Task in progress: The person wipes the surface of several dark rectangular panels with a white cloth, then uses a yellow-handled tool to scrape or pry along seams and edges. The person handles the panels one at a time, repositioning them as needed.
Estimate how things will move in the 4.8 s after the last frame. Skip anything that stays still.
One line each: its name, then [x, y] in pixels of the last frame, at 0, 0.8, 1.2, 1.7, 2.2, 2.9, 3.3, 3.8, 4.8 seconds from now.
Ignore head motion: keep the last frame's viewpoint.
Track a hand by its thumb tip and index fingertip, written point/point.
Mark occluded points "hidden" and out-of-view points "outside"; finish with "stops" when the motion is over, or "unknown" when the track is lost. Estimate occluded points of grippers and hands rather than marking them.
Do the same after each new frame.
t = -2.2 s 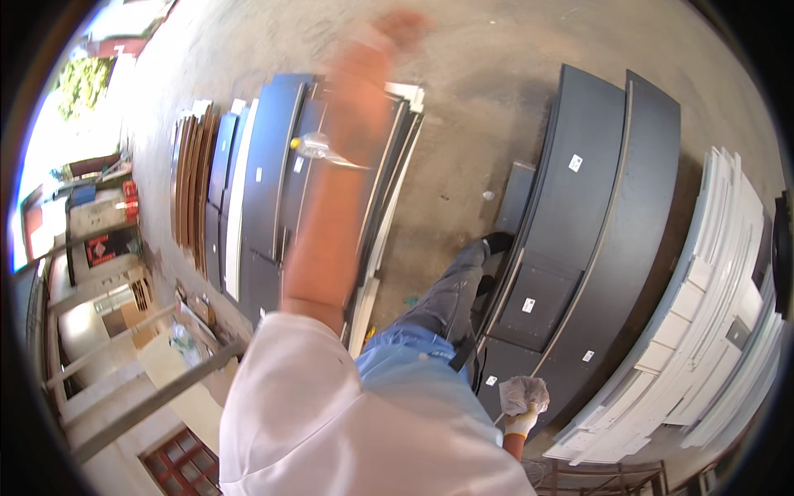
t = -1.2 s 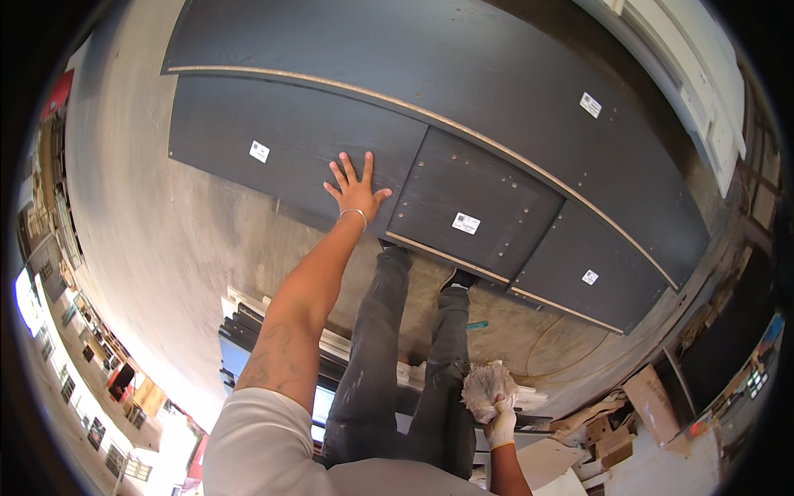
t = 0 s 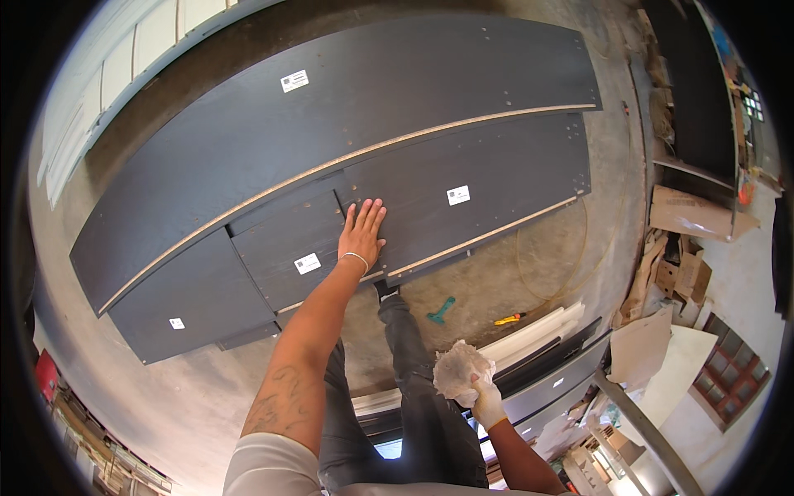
white cloth: [462, 372] [463, 357] [471, 345] [428, 352] [351, 350] [241, 369] outside outside outside
left hand: [384, 241]/[383, 207] [285, 273]/[256, 256] [299, 260]/[267, 254] [307, 253]/[279, 240] [291, 326]/[287, 307] [434, 401]/[427, 388] [460, 366]/[456, 356] [487, 347]/[483, 339] [427, 492]/[422, 487]
right hand: [477, 373]/[468, 366] [478, 356]/[474, 345] [483, 346]/[483, 336] [436, 357]/[446, 337] [345, 353]/[355, 325] [222, 374]/[223, 354] outside outside outside/[292, 495]

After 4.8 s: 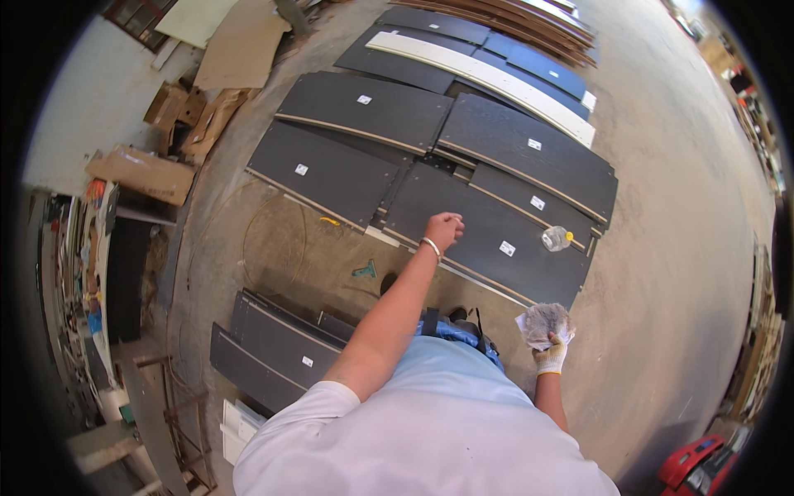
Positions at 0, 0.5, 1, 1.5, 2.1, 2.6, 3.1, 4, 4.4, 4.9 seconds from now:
white cloth: [545, 325] [515, 312] [472, 342] [473, 346] [472, 335] [428, 260] [508, 221] [467, 207] [341, 160] [364, 169]
dark rectangular panel: [323, 172] [323, 172] [328, 181] [387, 217] [405, 239] stops
left hand: [452, 218]/[456, 219] [357, 278]/[361, 282] [358, 234]/[361, 242] [427, 284]/[431, 294] [374, 254]/[374, 267] [414, 214]/[415, 195] [417, 219]/[417, 197] [412, 218]/[406, 198] [391, 221]/[386, 212] [394, 225]/[386, 211]
right hand: [551, 333]/[555, 318] [522, 320]/[524, 304] [480, 350]/[483, 339] [477, 354]/[483, 345] [482, 339]/[485, 335] [428, 268]/[432, 258] [489, 229]/[501, 222] [454, 221]/[457, 204] [342, 176]/[339, 165] [363, 183]/[362, 171]

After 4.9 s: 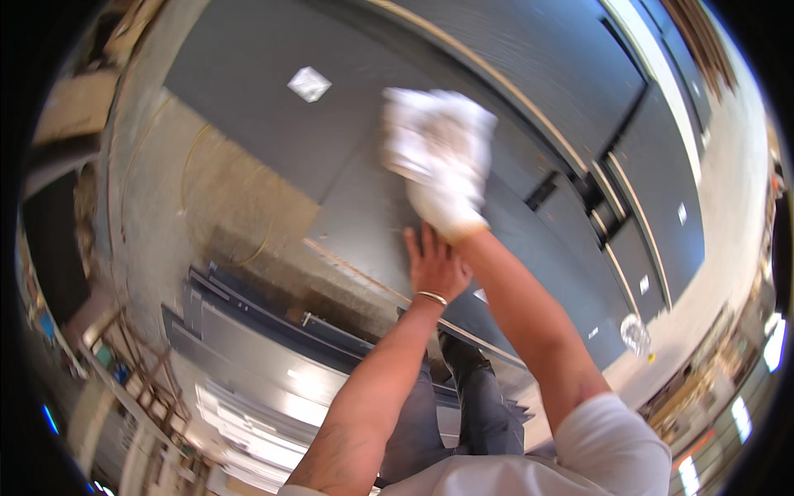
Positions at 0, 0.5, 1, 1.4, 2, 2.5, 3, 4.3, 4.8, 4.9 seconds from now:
white cloth: [437, 134] [603, 295] [610, 312] [550, 233] [382, 113] [309, 235] [324, 243] [361, 266] [476, 346] [496, 367]
dark rectangular panel: [459, 248] [459, 248] [459, 248] [459, 248] [459, 248] [459, 248] [459, 248] [486, 221] [485, 230] [482, 231]
left hand: [463, 257]/[454, 223] [450, 250]/[447, 212] [439, 241]/[440, 205] [452, 246]/[446, 207] [476, 249]/[466, 213] [476, 241]/[472, 204] [494, 313]/[500, 285] [357, 183]/[323, 176] [348, 178]/[310, 192] [348, 178]/[309, 191]
right hand: [430, 168]/[431, 134] [587, 284]/[602, 268] [593, 299]/[599, 288] [530, 243]/[540, 221] [357, 156]/[348, 135] [324, 242]/[306, 221] [343, 277]/[324, 261] [353, 291]/[348, 268] [467, 365]/[463, 347] [487, 379]/[490, 362]

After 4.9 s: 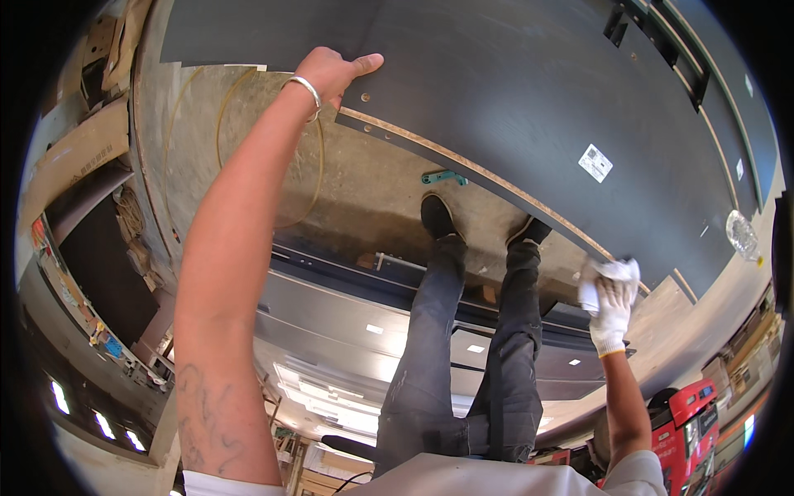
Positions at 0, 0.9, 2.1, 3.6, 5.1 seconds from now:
white cloth: [608, 283] [610, 278] [621, 274] [663, 241] [650, 265]
dark rectangular panel: [561, 114] [578, 133] stops
left hand: [383, 58]/[342, 88] [580, 94]/[587, 48] unknown
right hand: [599, 300]/[600, 277] [586, 278]/[598, 265] [614, 277]/[622, 268] [655, 232]/[665, 228] [641, 268]/[652, 261]

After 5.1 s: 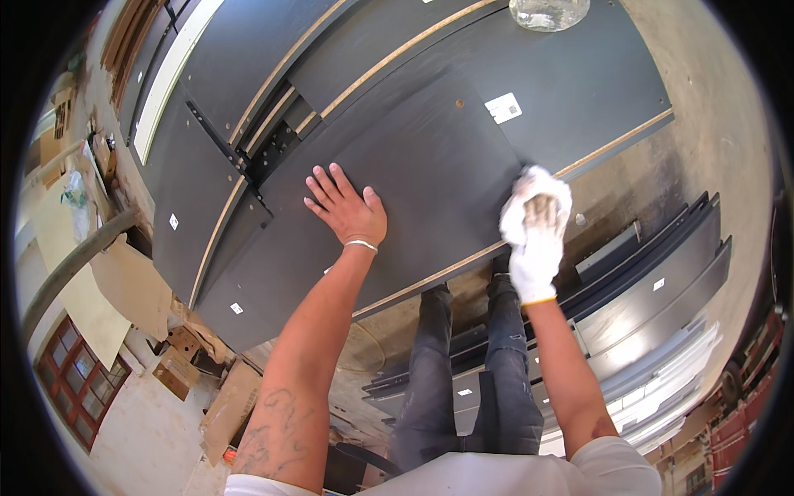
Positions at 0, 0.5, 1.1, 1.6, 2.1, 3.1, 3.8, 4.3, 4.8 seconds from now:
white cloth: [536, 205] [437, 250] [448, 81] [460, 72] [417, 98] [558, 233] [479, 158] [470, 134] [462, 97]
left hand: [366, 190]/[331, 165] [375, 185]/[336, 161] [382, 187]/[336, 168] [386, 191]/[339, 170] [387, 188]/[340, 168] [370, 288]/[369, 261] [366, 171]/[339, 150] [368, 180]/[340, 154] [371, 183]/[343, 158]
right hand: [525, 223]/[534, 197] [431, 267]/[425, 239] [404, 122]/[408, 104] [447, 109]/[454, 81] [400, 116]/[394, 83] [533, 260]/[539, 236] [465, 195]/[462, 158] [459, 163]/[453, 124] [446, 122]/[448, 93]

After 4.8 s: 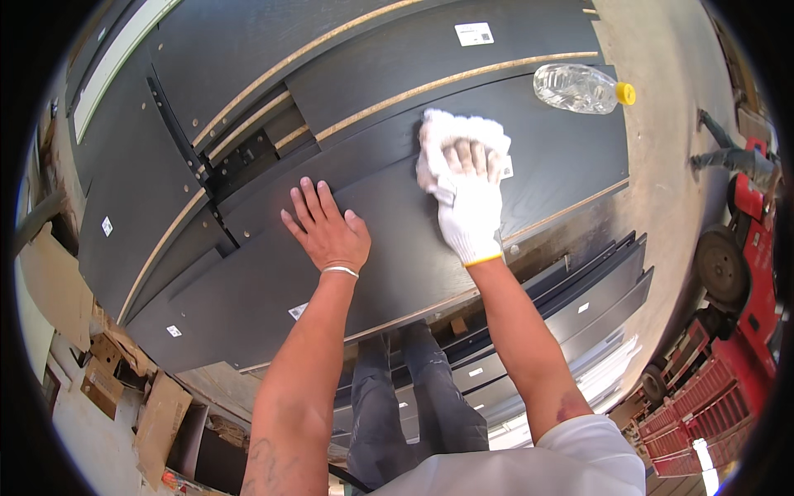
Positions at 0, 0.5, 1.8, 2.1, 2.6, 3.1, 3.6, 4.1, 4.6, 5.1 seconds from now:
white cloth: [463, 149] [458, 159] [406, 169] [402, 304] [432, 373] [444, 360] [441, 351] [442, 252] [484, 90] [482, 116]
dark rectangular panel: [347, 248] [347, 248] [347, 248] [347, 248] [334, 231] [255, 174] [354, 216] [359, 222] stops
left hand: [346, 214]/[319, 183] [344, 211]/[318, 181] [340, 211]/[317, 180] [337, 206]/[312, 177] [321, 331]/[334, 308] [121, 227]/[123, 238] [241, 187]/[235, 189] [298, 213]/[273, 183] [313, 227]/[282, 191] [328, 228]/[294, 193]
right hand: [442, 169]/[449, 141] [436, 178]/[443, 147] [409, 196]/[407, 163] [403, 331]/[394, 308] [442, 382]/[437, 359] [450, 371]/[449, 349] [443, 366]/[448, 341] [428, 268]/[436, 240] [472, 133]/[483, 107] [447, 150]/[457, 123]

